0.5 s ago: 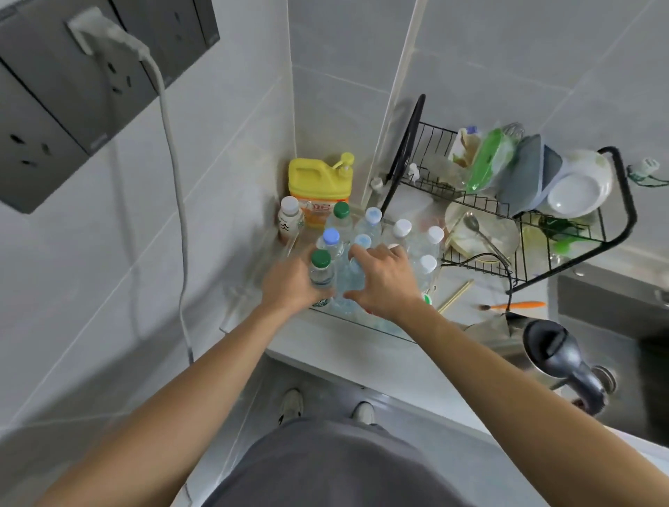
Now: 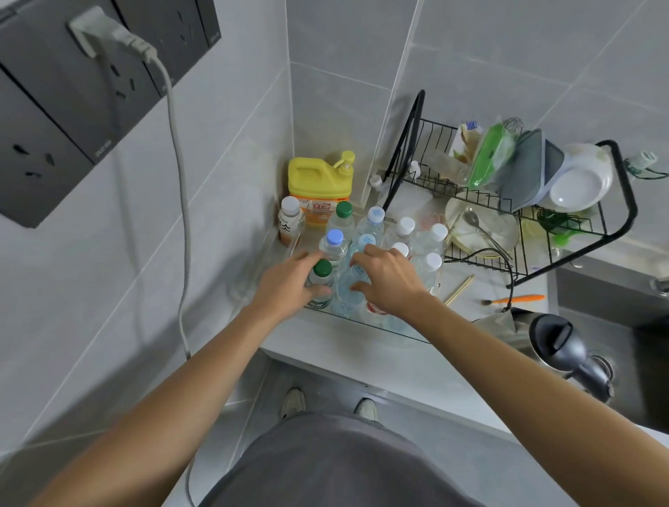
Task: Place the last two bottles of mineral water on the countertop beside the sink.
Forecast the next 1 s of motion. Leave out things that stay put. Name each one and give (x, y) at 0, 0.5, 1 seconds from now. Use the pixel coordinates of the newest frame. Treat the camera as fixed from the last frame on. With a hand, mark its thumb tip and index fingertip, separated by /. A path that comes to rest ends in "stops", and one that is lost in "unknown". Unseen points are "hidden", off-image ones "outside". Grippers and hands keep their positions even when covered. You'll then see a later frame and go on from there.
left hand: (331, 288)/(328, 256) (335, 273)/(329, 250) (333, 287)/(324, 251)

